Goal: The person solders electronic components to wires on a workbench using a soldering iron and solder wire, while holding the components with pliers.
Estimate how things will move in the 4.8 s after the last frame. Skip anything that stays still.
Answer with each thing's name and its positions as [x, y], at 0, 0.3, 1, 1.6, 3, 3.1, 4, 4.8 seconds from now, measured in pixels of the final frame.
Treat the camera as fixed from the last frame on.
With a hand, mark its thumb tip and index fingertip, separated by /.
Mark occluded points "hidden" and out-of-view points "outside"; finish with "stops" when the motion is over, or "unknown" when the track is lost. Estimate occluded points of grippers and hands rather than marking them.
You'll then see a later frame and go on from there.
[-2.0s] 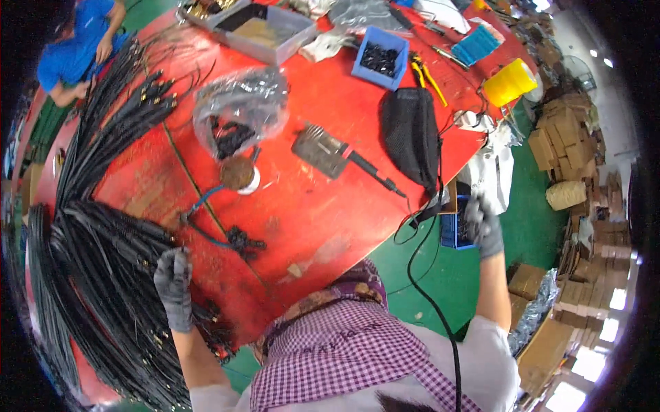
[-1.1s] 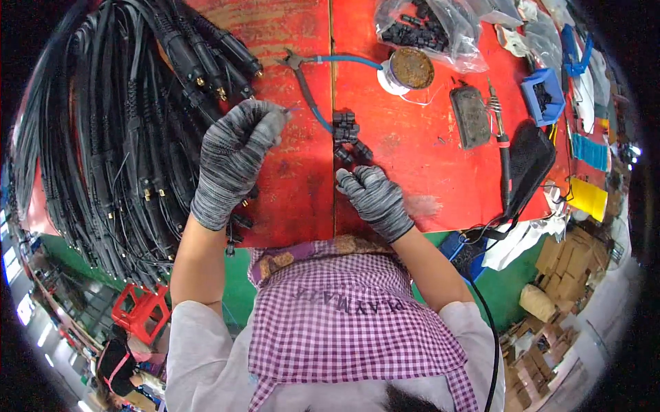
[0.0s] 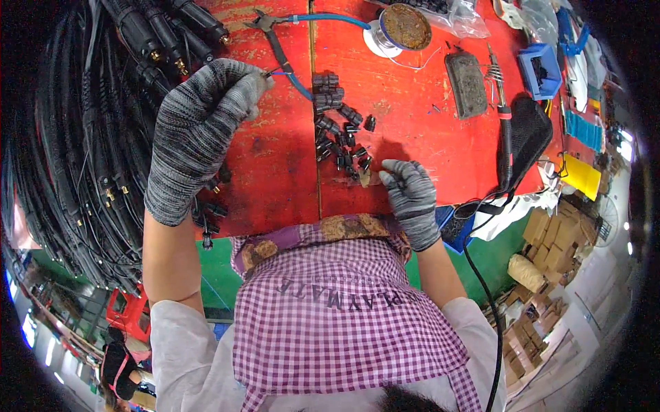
thin black cable with red and blue leads: [268, 74] [277, 77] [275, 86] [281, 101] [279, 101] [278, 100] [271, 103] [272, 88]
small black connector insert: hidden [364, 162] [378, 143] [304, 95] [292, 93] [293, 92] [285, 98] [285, 81]
left hand: [249, 86]/[261, 79] [253, 94]/[264, 85] [257, 99]/[270, 88] [260, 112]/[265, 108] [261, 112]/[276, 107] [261, 110]/[276, 106] [258, 107]/[265, 118] [259, 90]/[267, 99]
right hand: [384, 176]/[388, 169] [365, 171]/[373, 171] [381, 152]/[382, 137] [315, 99]/[309, 82] [308, 101]/[297, 78] [308, 103]/[297, 80] [300, 108]/[301, 75] [526, 144]/[501, 134]

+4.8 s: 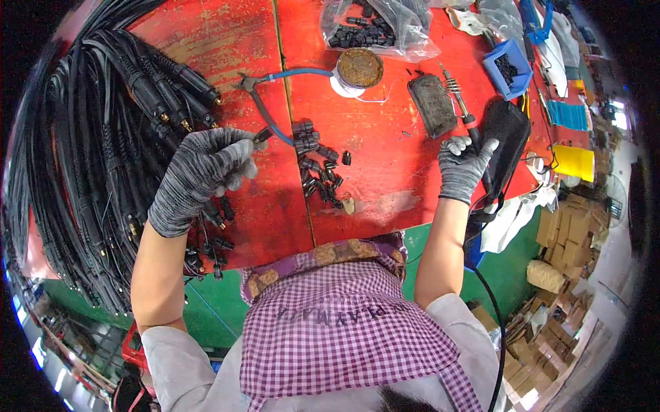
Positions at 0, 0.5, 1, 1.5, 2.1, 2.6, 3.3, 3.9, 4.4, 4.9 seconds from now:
soldering iron with red and black handle: [470, 124] [488, 176] [449, 138] [448, 137] [448, 137] [457, 138] [390, 160] [365, 166] [390, 177] [485, 166]
thin black cable with red and blue leads: [254, 141] [255, 142] [255, 143] [255, 143] [255, 144] [257, 136] [247, 110] [243, 106] [243, 107] [248, 111]
small black connector insert: [263, 135] [264, 136] [264, 137] [265, 137] [265, 138] [265, 131] [255, 99] [251, 95] [250, 97] [255, 104]
left hand: [244, 144]/[252, 150] [247, 143]/[255, 149] [247, 144]/[254, 149] [247, 145]/[254, 149] [246, 146]/[255, 149] [247, 140]/[257, 144] [239, 114]/[259, 117] [238, 111]/[254, 119] [238, 113]/[256, 120] [239, 119]/[255, 121]
right hand: [500, 145]/[473, 142] [512, 192]/[495, 179] [475, 150]/[456, 141] [474, 148]/[455, 141] [472, 147]/[453, 140] [485, 150]/[459, 140] [439, 159]/[400, 150] [419, 178]/[391, 156] [444, 195]/[416, 170] [512, 182]/[492, 168]

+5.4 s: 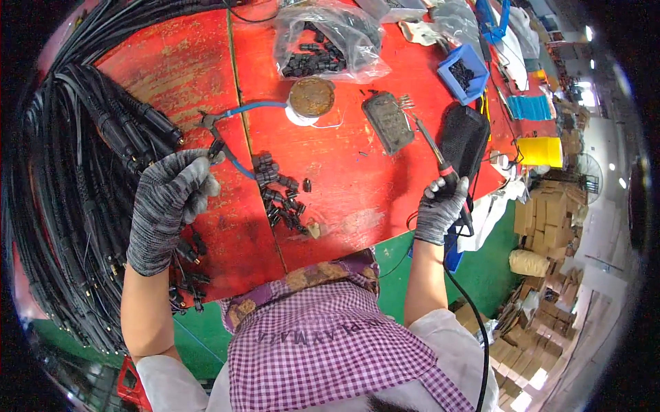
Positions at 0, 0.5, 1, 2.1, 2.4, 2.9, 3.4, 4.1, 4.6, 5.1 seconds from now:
soldering iron with red and black handle: [445, 170] [429, 142] stops
thin black cable with red and blue leads: [209, 157] [210, 158] [217, 158] [217, 185] [220, 189] [226, 194] [230, 196] [233, 196] [228, 204] [229, 203]
small black connector insert: [216, 148] [217, 151] [224, 151] [223, 174] [227, 184] [235, 186] [237, 186] [241, 189] [238, 198] [238, 197]
left hand: [200, 162]/[213, 168] [201, 164]/[212, 165] [207, 164]/[220, 165] [199, 189]/[212, 182] [209, 199]/[218, 200] [214, 208]/[218, 194] [216, 209]/[220, 199] [216, 211]/[220, 201] [217, 219]/[220, 211] [217, 216]/[222, 210]
right hand: [468, 181]/[450, 177] [447, 151]/[432, 148] [395, 168]/[384, 168] [228, 165]/[226, 161] [238, 186]/[233, 174] [246, 188]/[240, 172] [248, 190]/[238, 174] [251, 195]/[239, 179] [251, 199]/[237, 189] [251, 200]/[238, 190]

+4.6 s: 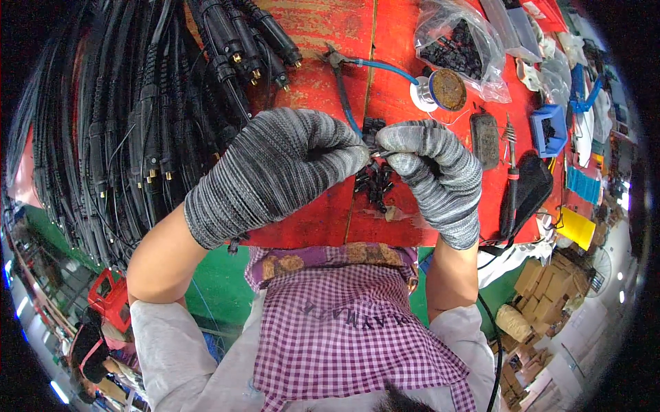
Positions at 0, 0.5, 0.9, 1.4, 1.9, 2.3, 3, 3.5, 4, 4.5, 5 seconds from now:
soldering iron with red and black handle: [513, 174] [513, 174] [513, 174] [513, 174] [513, 174] [513, 174] [510, 174] [503, 206] [492, 181] stops
thin black cable with red and blue leads: [370, 154] [370, 154] [369, 149] [373, 139] [377, 130] [378, 120] stops
small black connector insert: [384, 152] [382, 151] [380, 147] [384, 135] [386, 129] [390, 116] [381, 118] stops
right hand: [394, 160]/[388, 143] [392, 161]/[387, 144] [387, 156]/[382, 140] [391, 145]/[387, 124] [393, 140]/[390, 118] [416, 136]/[421, 108] [526, 204]/[508, 184] [519, 232]/[505, 214] [507, 204]/[494, 188] stops

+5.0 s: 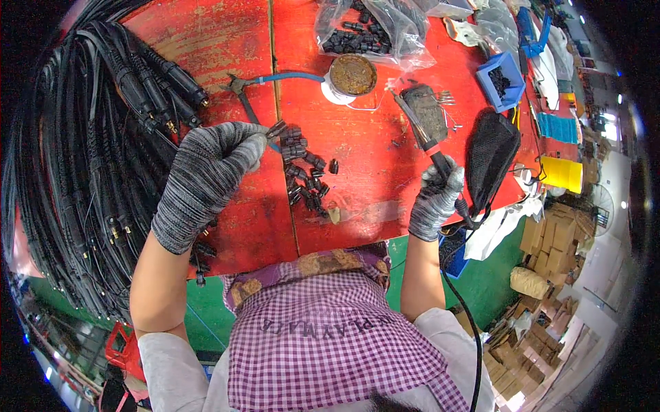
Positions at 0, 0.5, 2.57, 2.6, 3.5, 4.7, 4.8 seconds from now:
soldering iron with red and black handle: [435, 151] [444, 156] [400, 194] [405, 195] [483, 189] [459, 136] [459, 136]
thin black cable with red and blue leads: [266, 135] [267, 127] [263, 102] [263, 103] [261, 117] [267, 152] [267, 155]
small black connector insert: [276, 129] [278, 119] [272, 90] [271, 90] [271, 107] [280, 142] [281, 148]
left hand: [258, 145]/[265, 143] [258, 138]/[264, 135] [252, 113]/[264, 113] [253, 114]/[264, 114] [250, 127]/[260, 123] [252, 161]/[256, 146] [250, 168]/[252, 149]
right hand: [461, 172]/[443, 159] [477, 176]/[452, 163] [456, 223]/[430, 198] [459, 225]/[436, 200] [503, 209]/[491, 199] [296, 155]/[290, 119] [287, 163]/[278, 134]

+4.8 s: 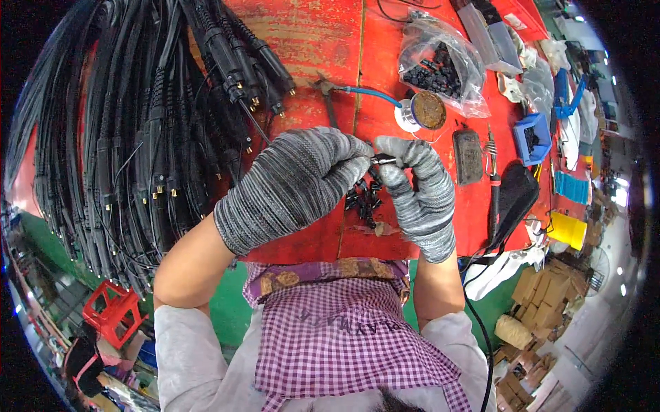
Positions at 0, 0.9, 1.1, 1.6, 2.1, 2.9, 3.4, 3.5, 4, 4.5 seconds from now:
thin black cable with red and blue leads: [369, 161] [324, 151] [311, 147] [323, 137] [377, 142] [279, 111] [288, 112] [298, 106] [281, 112] [270, 122]
small black connector insert: [384, 159] [398, 157] [396, 156] [409, 158] [412, 157] [409, 170] [413, 178] [414, 181] [402, 179] [393, 179]
black connector housing sleeve: hidden hidden hidden [269, 103] [343, 130] [383, 159] [395, 171] [399, 177] [392, 178] [384, 179]
left hand: [354, 168]/[357, 151] [261, 132]/[280, 96] [205, 98]/[228, 73] [209, 80]/[229, 50] [338, 148]/[355, 120] [373, 173]/[387, 151] [386, 182]/[395, 159] [386, 187]/[401, 164] [378, 184]/[392, 155] [370, 183]/[376, 158]
right hand: [383, 172]/[383, 146] [392, 168]/[394, 148] [390, 166]/[393, 145] [405, 167]/[408, 149] [410, 168]/[419, 156] [404, 181]/[416, 166] [401, 194]/[419, 175] [398, 195]/[418, 176] [389, 197]/[405, 180] [380, 196]/[397, 180]

